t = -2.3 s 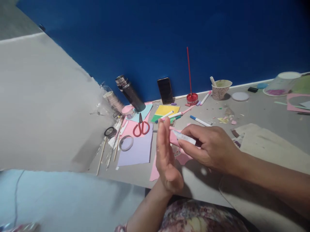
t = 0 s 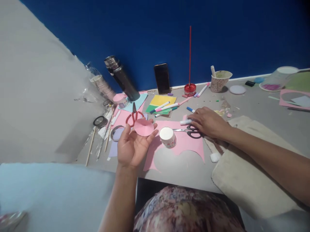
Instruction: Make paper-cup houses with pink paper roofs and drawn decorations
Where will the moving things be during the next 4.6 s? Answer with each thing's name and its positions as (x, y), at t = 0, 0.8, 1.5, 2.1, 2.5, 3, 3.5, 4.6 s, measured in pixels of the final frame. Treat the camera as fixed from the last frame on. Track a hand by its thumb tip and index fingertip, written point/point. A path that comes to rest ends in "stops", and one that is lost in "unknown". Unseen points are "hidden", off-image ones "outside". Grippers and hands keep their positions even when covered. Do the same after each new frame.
white glue tube: (187, 122) (196, 119) stops
pink paper cone roof: (144, 127) (161, 129) (166, 131) (169, 132) (172, 133) (168, 132) (167, 133) (170, 134)
left hand: (130, 121)/(145, 118) (151, 122)/(151, 116) (159, 129)/(158, 119) (158, 133)/(164, 124) (162, 134)/(169, 129) (164, 144)/(156, 128) (163, 141)/(155, 128) (173, 143)/(167, 123)
right hand: (191, 121)/(189, 120) (181, 128)/(179, 131) (177, 137)/(174, 127) (179, 140)/(175, 138) (185, 131)/(181, 136) (175, 128)/(169, 124) (173, 129)/(164, 128) (179, 129)/(173, 125)

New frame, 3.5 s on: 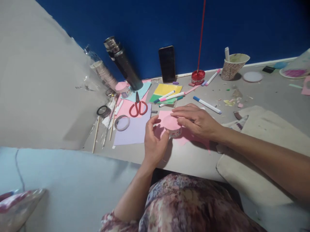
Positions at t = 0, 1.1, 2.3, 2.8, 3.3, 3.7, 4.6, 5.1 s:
pink paper cone roof: (171, 122) (174, 124) (174, 123) (177, 122) (178, 123) (176, 123) (172, 124) (173, 124)
left hand: (167, 130)/(159, 117) (177, 133)/(171, 112) (171, 122)/(169, 116) (176, 123)/(179, 113) (177, 126)/(180, 115) (174, 125)/(173, 113) (164, 123)/(161, 130) (169, 123)/(163, 131)
right hand: (178, 119)/(169, 118) (184, 119)/(178, 114) (174, 132)/(175, 119) (174, 130)/(174, 119) (179, 129)/(175, 118) (186, 118)/(179, 114) (178, 128)/(174, 118) (177, 129)/(173, 118)

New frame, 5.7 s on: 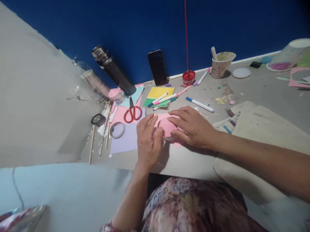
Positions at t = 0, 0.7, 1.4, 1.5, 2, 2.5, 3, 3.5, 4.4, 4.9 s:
left hand: (160, 128)/(160, 120) (169, 131)/(166, 116) (166, 133)/(162, 120) (165, 132)/(161, 119) (162, 130)/(161, 122) (168, 133)/(164, 119) (163, 137)/(157, 120) (162, 133)/(159, 121) (172, 136)/(164, 124) (169, 136)/(167, 122)
right hand: (171, 132)/(167, 121) (175, 127)/(168, 116) (173, 128)/(171, 123) (173, 128)/(171, 122) (173, 127)/(170, 124) (169, 131)/(167, 124) (169, 130)/(166, 122) (167, 129)/(166, 125) (178, 120)/(174, 121) (177, 128)/(177, 129)

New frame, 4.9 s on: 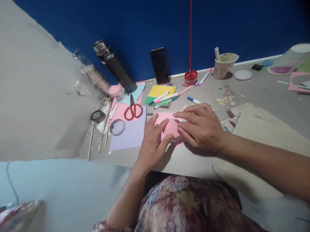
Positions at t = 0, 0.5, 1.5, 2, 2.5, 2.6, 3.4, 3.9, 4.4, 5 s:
pink paper cone roof: (172, 130) (171, 128) (134, 106) (148, 107) (152, 111) (155, 113) (160, 98) (155, 107) (160, 100) (154, 103)
white paper cup with drawn decorations: (176, 139) (176, 138) (148, 112) (163, 115) (168, 122) (171, 124) (177, 102) (172, 108) (176, 103) (170, 108)
left hand: (170, 135)/(169, 121) (170, 137)/(165, 119) (140, 109)/(134, 98) (154, 116)/(146, 93) (156, 123)/(153, 93) (160, 125)/(153, 91) (157, 113)/(152, 103) (139, 105)/(144, 100) (161, 116)/(148, 98) (163, 107)/(147, 94)
right hand: (179, 127)/(178, 128) (179, 124)/(179, 126) (187, 109)/(183, 111) (181, 113)/(180, 117) (180, 115)/(182, 127) (182, 114)/(183, 126) (183, 111)/(183, 121) (179, 117)/(182, 128) (184, 107)/(182, 117) (180, 115)/(178, 124)

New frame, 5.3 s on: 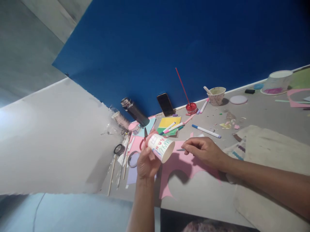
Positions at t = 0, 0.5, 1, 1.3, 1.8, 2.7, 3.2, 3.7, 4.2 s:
pink paper cone roof: (150, 140) (140, 131) (162, 137) (163, 135) (165, 134) (167, 133) (162, 136) (162, 138) (132, 123)
white paper cup with drawn decorations: (161, 148) (148, 140) (175, 142) (177, 139) (178, 138) (178, 139) (176, 139) (177, 141) (142, 128)
left hand: (151, 145)/(156, 131) (135, 134)/(143, 125) (168, 143)/(163, 129) (167, 141)/(158, 127) (167, 138)/(164, 131) (166, 137)/(168, 134) (153, 139)/(150, 129) unknown
right hand: (184, 146)/(185, 154) (184, 144)/(186, 152) (182, 142)/(188, 155) (181, 143)/(184, 156) (182, 145)/(183, 157) (183, 146)/(183, 159) (182, 142)/(182, 154) (182, 142)/(183, 156) (183, 158)/(185, 160)

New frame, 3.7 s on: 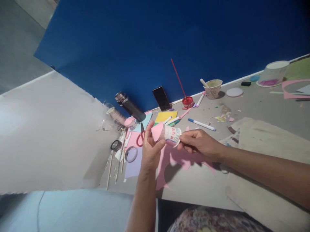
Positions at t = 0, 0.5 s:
pink paper cone roof: (157, 132) (127, 118)
white paper cup with drawn decorations: (172, 135) (137, 123)
right hand: (177, 136)/(178, 149) (178, 151)/(180, 153)

